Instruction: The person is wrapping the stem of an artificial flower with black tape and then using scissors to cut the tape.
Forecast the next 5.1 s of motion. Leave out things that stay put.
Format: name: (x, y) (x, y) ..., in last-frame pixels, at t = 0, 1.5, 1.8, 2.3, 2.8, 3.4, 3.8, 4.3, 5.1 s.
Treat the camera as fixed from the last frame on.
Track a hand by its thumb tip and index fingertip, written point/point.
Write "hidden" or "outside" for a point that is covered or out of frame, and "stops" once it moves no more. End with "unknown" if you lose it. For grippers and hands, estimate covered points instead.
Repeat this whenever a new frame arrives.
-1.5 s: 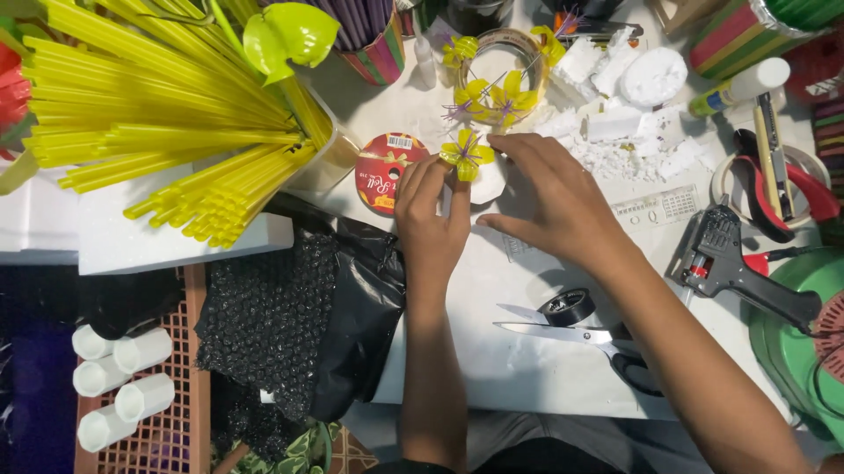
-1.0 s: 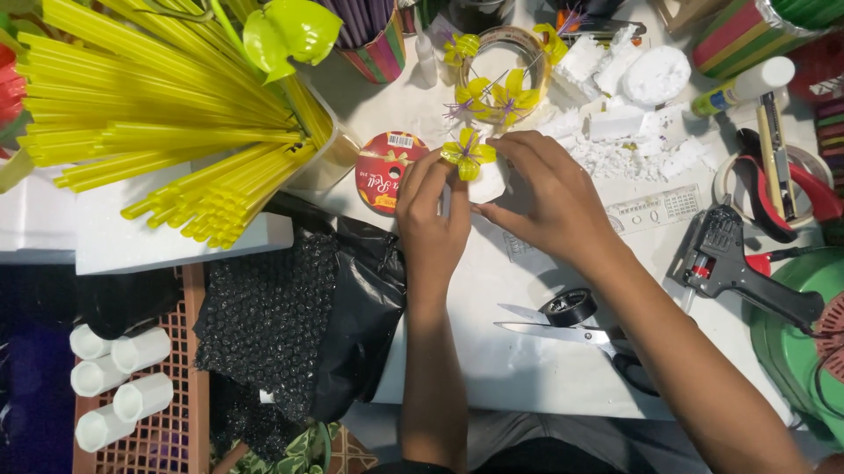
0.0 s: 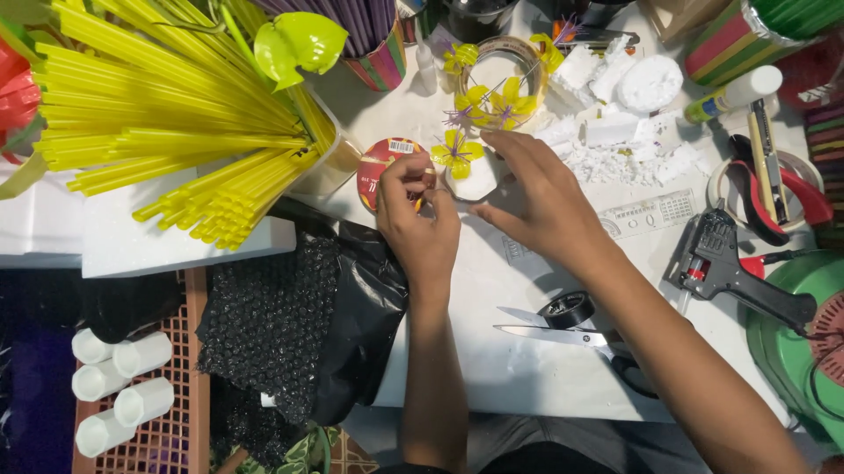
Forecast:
yellow artificial flower with purple stamens and wire stem: (547, 50) (558, 39) (647, 214) (637, 265) (644, 269) (647, 264) (647, 266) (592, 179) (489, 136)
left hand: (429, 190)/(418, 157) (420, 192)/(405, 167) (511, 231)/(503, 228) (654, 305)/(644, 289) (643, 289)/(646, 272) (639, 284)/(640, 270) (643, 286)/(648, 270) (545, 246)/(537, 227) (452, 176)/(447, 167)
right hand: (480, 209)/(486, 138) (575, 21)/(572, 19) (713, 186)/(759, 180) (655, 306)/(680, 331) (624, 295)/(648, 292) (626, 295)/(639, 285) (631, 295)/(648, 282) (570, 211)/(587, 200) (482, 150)/(490, 144)

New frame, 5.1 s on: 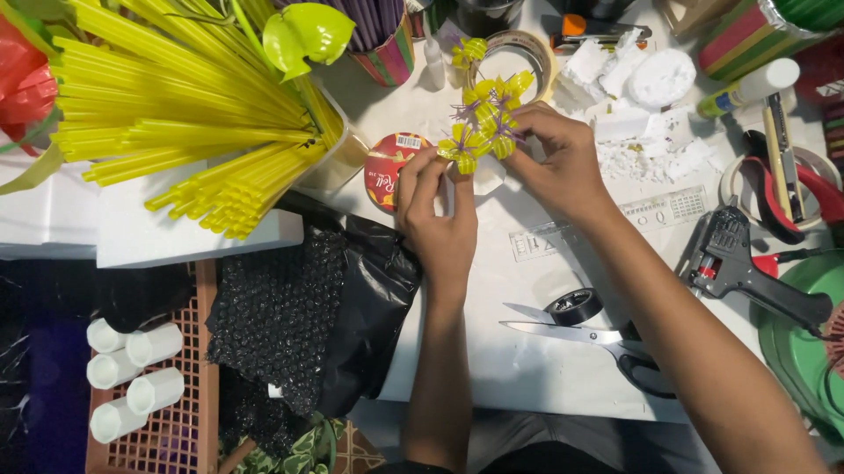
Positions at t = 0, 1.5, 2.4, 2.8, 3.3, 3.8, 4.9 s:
yellow artificial flower with purple stamens and wire stem: (496, 129) (496, 165) (491, 164) (492, 163) (494, 166) (497, 162) (508, 135)
yellow artificial flower with black wrapped stem: (463, 147) (465, 148) (464, 146) (464, 145) (464, 147) (457, 147) (460, 130)
left hand: (458, 168)/(454, 159) (459, 168)/(458, 153) (457, 167)/(458, 153) (448, 167)/(458, 156) (459, 171)/(453, 151) (455, 167)/(451, 156) (469, 153)/(468, 143)
right hand: (489, 142)/(497, 137) (498, 181)/(504, 180) (493, 181)/(499, 179) (497, 181)/(503, 180) (498, 181)/(499, 175) (499, 181)/(498, 173) (506, 172)/(506, 164)

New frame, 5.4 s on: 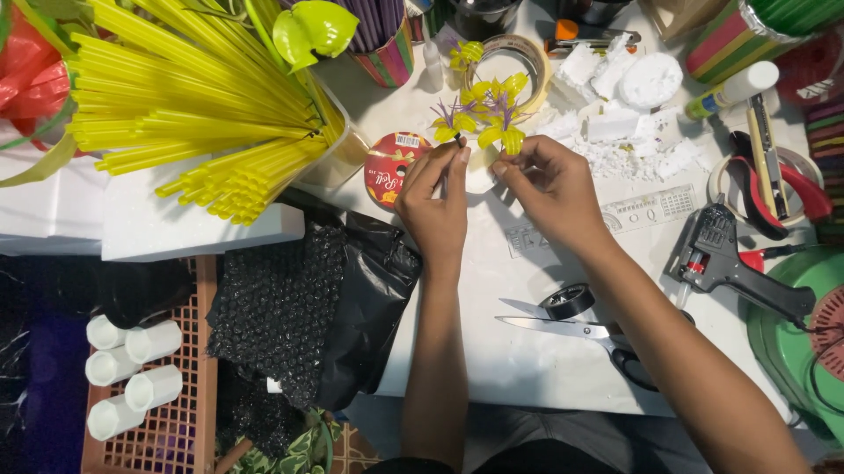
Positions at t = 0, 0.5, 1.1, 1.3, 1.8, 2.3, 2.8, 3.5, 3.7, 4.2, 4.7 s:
yellow artificial flower with purple stamens and wire stem: (502, 134) (505, 135) (502, 134) (502, 132) (502, 133) (502, 133) (501, 133) (509, 117) (499, 99) (481, 123) (489, 115)
left hand: (464, 150)/(460, 141) (447, 158)/(444, 148) (456, 153)/(455, 150) (456, 154)/(454, 151) (456, 155)/(453, 152) (456, 152)/(452, 152) (455, 155)/(452, 154) (448, 164)/(435, 148) (452, 164)/(441, 151) (452, 160)/(447, 149) (452, 160)/(448, 148)
right hand: (499, 170)/(500, 163) (499, 171)/(502, 164) (498, 170)/(501, 162) (497, 170)/(500, 162) (497, 170)/(499, 164) (497, 171)/(500, 163) (496, 170)/(498, 163) (497, 154)/(501, 148) (494, 137)/(498, 131) (482, 148)/(489, 140) (484, 142)/(489, 135)

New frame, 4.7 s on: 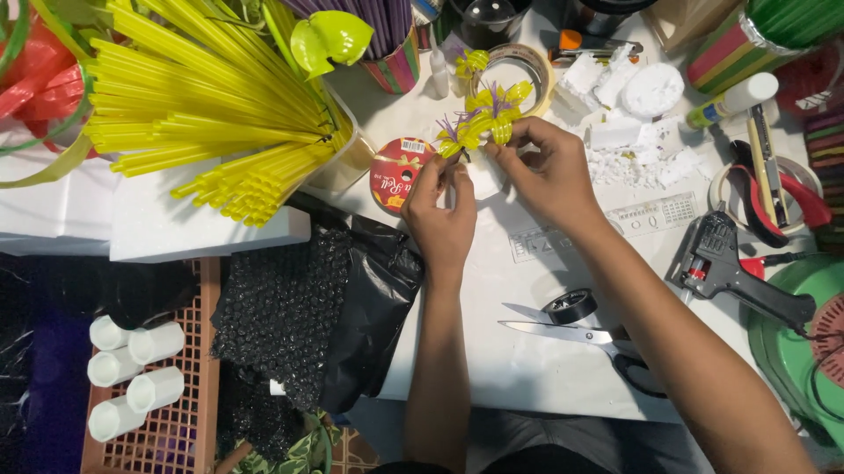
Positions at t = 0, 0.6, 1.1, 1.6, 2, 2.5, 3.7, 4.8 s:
yellow artificial flower with purple stamens and wire stem: (494, 122) (488, 120) (490, 123) (484, 125) (484, 126) (521, 108) (586, 317) (563, 294)
left hand: (458, 166)/(454, 154) (460, 164)/(456, 155) (459, 165)/(456, 154) (459, 166)/(458, 154) (458, 165)/(457, 154) (456, 165)/(453, 155) (568, 321)/(568, 306) (555, 303)/(557, 295)
right hand: (490, 148)/(495, 141) (485, 146)/(489, 138) (489, 148)/(491, 139) (490, 147)/(495, 139) (491, 148)/(496, 140) (518, 135)/(520, 129) (575, 333)/(585, 318) (573, 321)/(583, 303)

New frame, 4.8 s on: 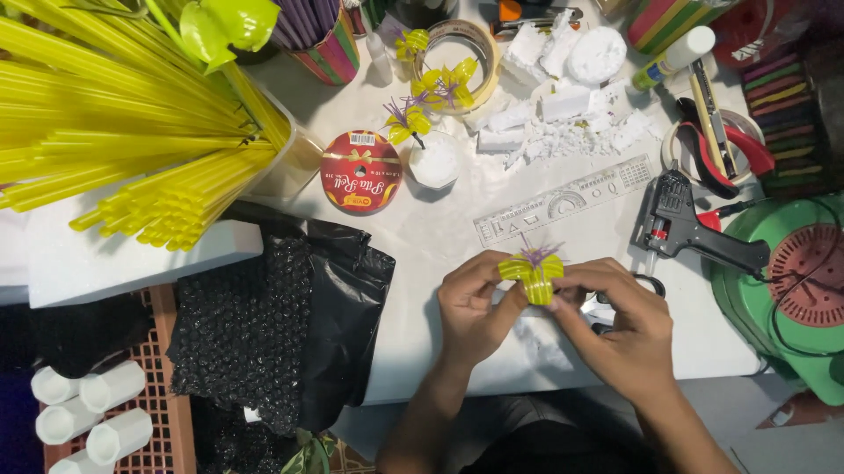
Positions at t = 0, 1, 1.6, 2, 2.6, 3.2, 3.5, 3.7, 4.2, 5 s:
yellow artificial flower with purple stamens and wire stem: (533, 274) (487, 230) (511, 243) stops
roll of black tape: hidden (537, 289) (576, 316) (589, 320) (579, 317) (583, 320) (600, 323) (602, 318) (594, 335) (602, 359)
left hand: (526, 284)/(527, 275) (486, 247)/(486, 244) (532, 301)/(526, 289) (576, 334)/(559, 321) (543, 320)/(541, 316) (523, 308)/(529, 312) (517, 307)/(524, 312) (525, 307)/(529, 312) (559, 339)/(565, 353) (568, 351)/(581, 366)
right hand: (546, 300)/(553, 280) (563, 298)/(545, 271) (601, 331)/(601, 306) (611, 338)/(612, 314) (604, 336)/(602, 322) (589, 331)/(608, 329) (600, 335)/(616, 329) (609, 331)/(613, 316) (620, 342)/(565, 319) (568, 359)/(540, 374)

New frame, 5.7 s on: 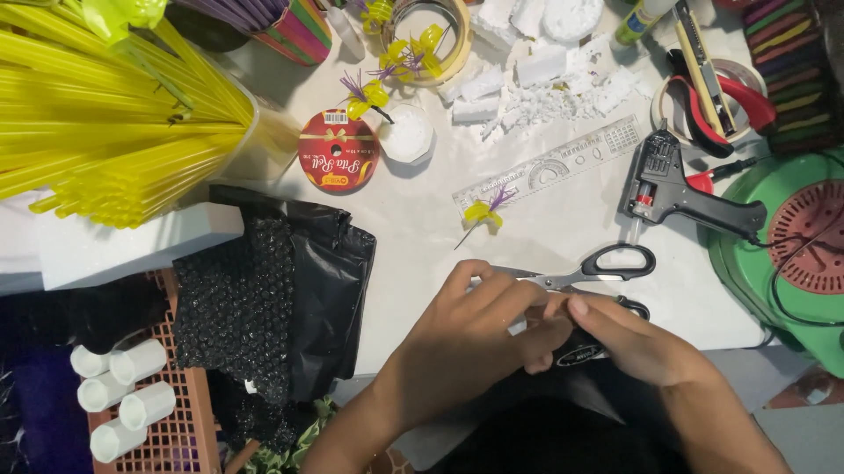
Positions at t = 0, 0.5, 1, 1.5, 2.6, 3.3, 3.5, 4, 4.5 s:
yellow artificial flower with purple stamens and wire stem: (481, 215) (481, 215) (481, 215) (481, 215) (480, 212) (506, 238) (509, 239) (516, 246) (515, 247)
roll of black tape: (580, 349) (552, 300) (562, 294) hidden (565, 290) (564, 280) (569, 280) stops
left hand: (548, 311)/(565, 317) (519, 295)/(514, 307) (527, 290)/(528, 297) (572, 382)/(576, 384) (481, 228)/(465, 216) (512, 266)/(499, 244) (511, 269)/(501, 245) (516, 271)/(511, 254) (514, 269)/(510, 261)
right hand: (574, 295)/(546, 334) (558, 299)/(532, 289) (575, 295)/(538, 285) (588, 327)/(523, 351) (521, 275)/(519, 270) (518, 256)/(520, 253) (521, 258)/(523, 254) (528, 260)/(525, 253) (528, 261)/(526, 256)

